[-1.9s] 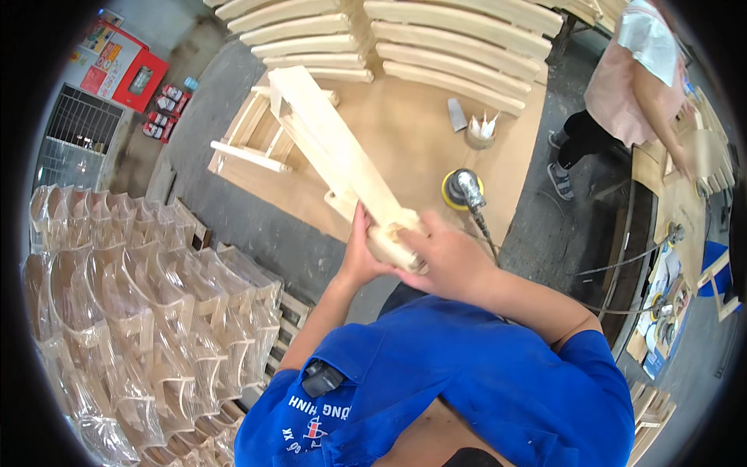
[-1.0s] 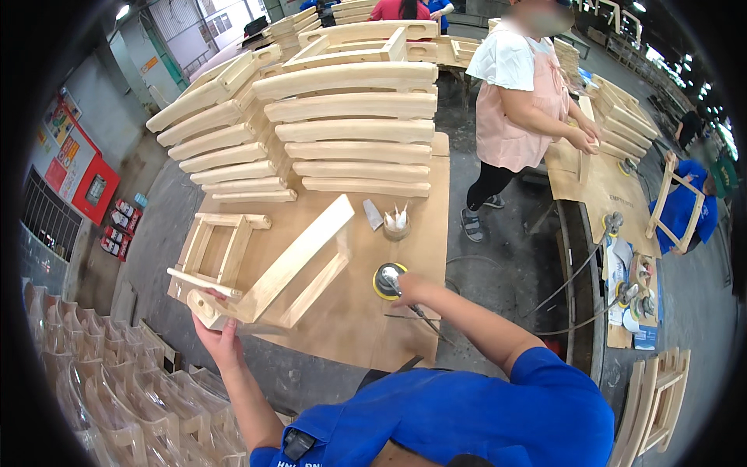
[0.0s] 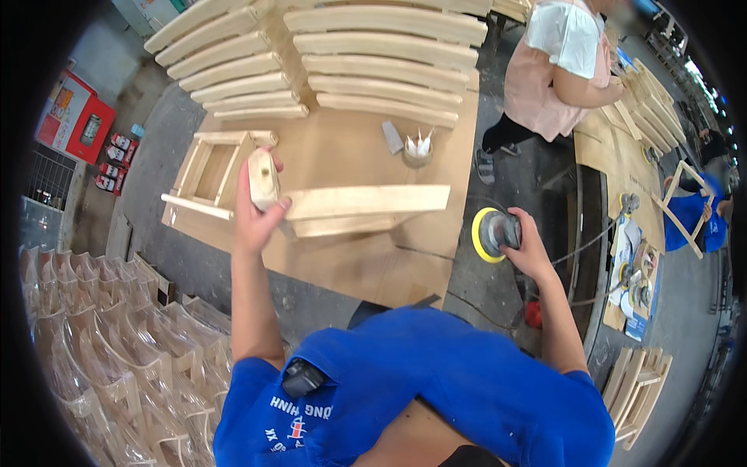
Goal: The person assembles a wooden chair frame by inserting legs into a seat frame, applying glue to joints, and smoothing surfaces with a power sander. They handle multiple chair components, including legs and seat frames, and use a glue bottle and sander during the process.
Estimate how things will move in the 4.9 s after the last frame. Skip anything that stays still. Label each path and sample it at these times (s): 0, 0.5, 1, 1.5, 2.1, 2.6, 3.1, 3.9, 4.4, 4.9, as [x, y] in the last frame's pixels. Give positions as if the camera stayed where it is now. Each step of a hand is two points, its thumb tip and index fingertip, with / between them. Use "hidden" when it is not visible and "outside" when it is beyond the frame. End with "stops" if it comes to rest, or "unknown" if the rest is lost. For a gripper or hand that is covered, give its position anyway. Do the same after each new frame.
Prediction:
wooden chair frame with slotted curved rail: [344, 205] [319, 222] [328, 220] [320, 222] [293, 226] [322, 230] [346, 258] [316, 279] [251, 248] [270, 213]
power sander with yellow pad: [495, 233] [392, 217] [423, 217] [392, 218] [328, 220] [400, 218] [511, 220] [419, 206] [388, 203] [388, 203]
left hand: [290, 199]/[266, 149] [285, 206]/[267, 166] [281, 202]/[268, 163] [266, 210]/[266, 162] [260, 212]/[267, 162] [237, 227]/[265, 163] [244, 273]/[271, 238] [285, 336]/[266, 306] [236, 382]/[194, 331] [242, 337]/[212, 291]
right hand: [502, 247]/[507, 209] [426, 233]/[387, 203] [449, 237]/[419, 202] [424, 233]/[384, 203] [365, 223]/[313, 204] [432, 231]/[398, 196] [520, 227]/[526, 185] [430, 203]/[419, 177] [387, 176]/[388, 155] [418, 215]/[384, 153]

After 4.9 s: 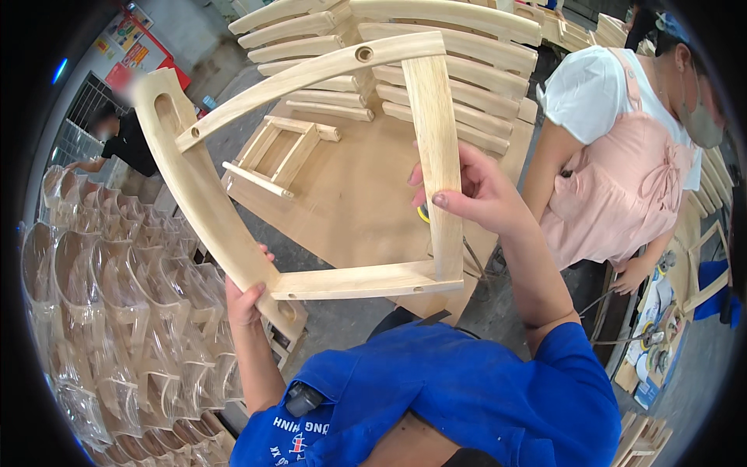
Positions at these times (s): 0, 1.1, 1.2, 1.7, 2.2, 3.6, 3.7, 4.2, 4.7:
wooden chair frame with slotted curved rail: [315, 181] [309, 187] [311, 190] [314, 194] [313, 198] [337, 170] [362, 145] [305, 142] [283, 140]
left hand: [262, 285]/[249, 242] [252, 280]/[234, 250] [256, 280]/[238, 249] [262, 280]/[241, 250] [260, 279]/[243, 255] [229, 110]/[220, 79] [276, 193]/[271, 186] [270, 204]/[273, 196] [253, 165]/[257, 166]
right hand: [431, 200]/[414, 147] [445, 210]/[441, 153] [460, 178]/[466, 117] [470, 125]/[451, 91] [484, 126]/[468, 97] [418, 193]/[424, 159] [410, 195]/[421, 165] [323, 179]/[341, 169] [409, 241]/[417, 237]

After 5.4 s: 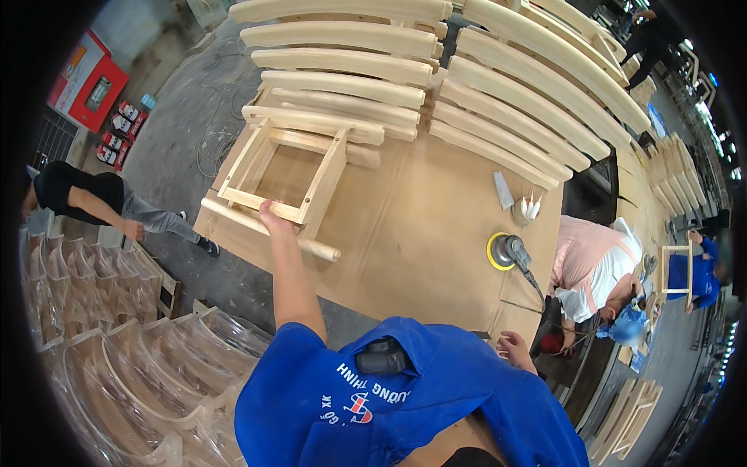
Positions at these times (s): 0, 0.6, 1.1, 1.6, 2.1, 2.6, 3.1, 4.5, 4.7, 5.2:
wooden chair frame with slotted curved rail: [298, 161] [294, 166] [289, 158] [291, 161] [307, 176] stops
wooden chair frame with broad curved rail: [636, 414] [636, 414] [636, 414] [636, 414] [636, 414] [636, 414] [636, 414] [628, 417] [619, 417] [619, 414]
left hand: [267, 201]/[271, 201] [325, 191]/[309, 185] [314, 190]/[299, 183] [308, 182]/[296, 170] [399, 141]/[390, 116] unknown
right hand: [499, 339]/[500, 334] [495, 349]/[497, 343] [483, 373]/[487, 368] [455, 363]/[457, 360] [459, 358]/[457, 360] [483, 405]/[478, 407] [493, 425]/[488, 425] [590, 444]/[586, 440] [580, 439]/[575, 437] [585, 430]/[580, 428]

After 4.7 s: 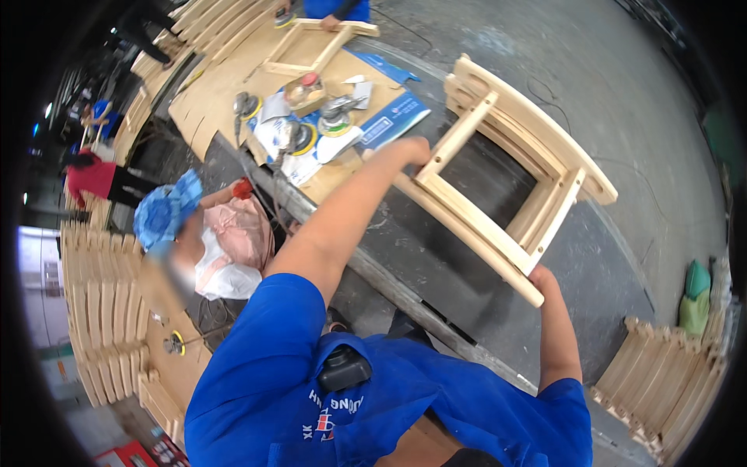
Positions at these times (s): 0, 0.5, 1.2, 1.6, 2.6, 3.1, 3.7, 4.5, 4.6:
wooden chair frame with broad curved rail: [508, 175] [503, 170] [520, 175] [511, 177] [211, 421] [193, 410] [181, 403] [187, 419] [187, 419]
left hand: [422, 160]/[418, 161] [402, 173]/[394, 170] [446, 171]/[448, 150] [430, 193]/[434, 152] [212, 435]/[205, 434] [186, 421]/[182, 421] [178, 403]/[172, 400] [173, 435]/[164, 421] [172, 435]/[164, 421]
right hand: [510, 259]/[505, 261] [496, 247]/[492, 250] [539, 238]/[537, 231] [546, 266]/[559, 238] [226, 383]/[216, 375] [192, 379]/[185, 375] [187, 353]/[188, 341] [219, 365]/[222, 358] [219, 365]/[222, 358]

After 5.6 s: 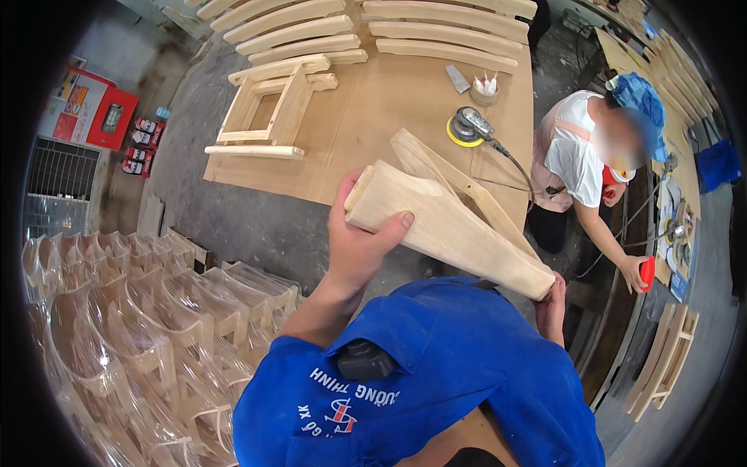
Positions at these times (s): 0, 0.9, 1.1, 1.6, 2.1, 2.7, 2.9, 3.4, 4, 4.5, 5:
power sander with yellow pad: [469, 126] [469, 126] [469, 126] [459, 133] [527, 211] [464, 213] [461, 238] [447, 143] [411, 45] [412, 157] [498, 196]
wooden chair frame with broad curved rail: [449, 228] [396, 141] [388, 150] [408, 125] [445, 120] [447, 123] [444, 125] [423, 153] [429, 158] [413, 118] [372, 142]
left hand: [405, 214]/[378, 170] [353, 93]/[329, 91] [377, 123]/[383, 121] [408, 107]/[419, 108] [436, 80]/[455, 87] [435, 99]/[466, 117] [412, 99]/[464, 123] [400, 127]/[450, 123] [400, 138]/[444, 140] [388, 115]/[426, 113] [341, 113]/[351, 107]
right hand: [557, 280]/[551, 271] [488, 235]/[483, 224] [480, 243]/[470, 231] [459, 142]/[452, 115] [524, 231]/[546, 197] [466, 250]/[471, 209] [459, 268]/[464, 231] [449, 181]/[456, 128] [416, 80]/[422, 16] [416, 193]/[409, 140] [498, 209]/[519, 177]

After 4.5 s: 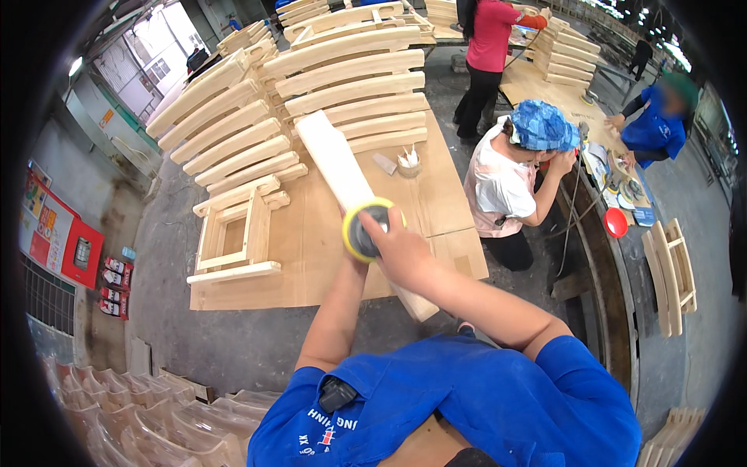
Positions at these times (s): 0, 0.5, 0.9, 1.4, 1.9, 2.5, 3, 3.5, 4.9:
power sander with yellow pad: [371, 230] [450, 238] [434, 231] [432, 218] [441, 216] [432, 213] stops
wooden chair frame with broad curved rail: [362, 204] [336, 235] [352, 222] [320, 192] [306, 203] [323, 219] [366, 243] [371, 243] [358, 240]
left hand: [342, 208]/[370, 198] [306, 217]/[311, 211] [345, 226]/[298, 206] [320, 241]/[252, 217] [315, 258]/[238, 220] [328, 269]/[255, 214] [353, 300]/[306, 227] [351, 274]/[353, 211] [374, 207]/[386, 194]
right hand: [384, 256]/[365, 217] [455, 249]/[459, 216] [436, 236]/[437, 211] [427, 233]/[430, 202] [437, 230]/[445, 203] [407, 158]/[408, 103] [382, 189]/[351, 139] [650, 300]/[640, 274] [613, 287]/[674, 262]

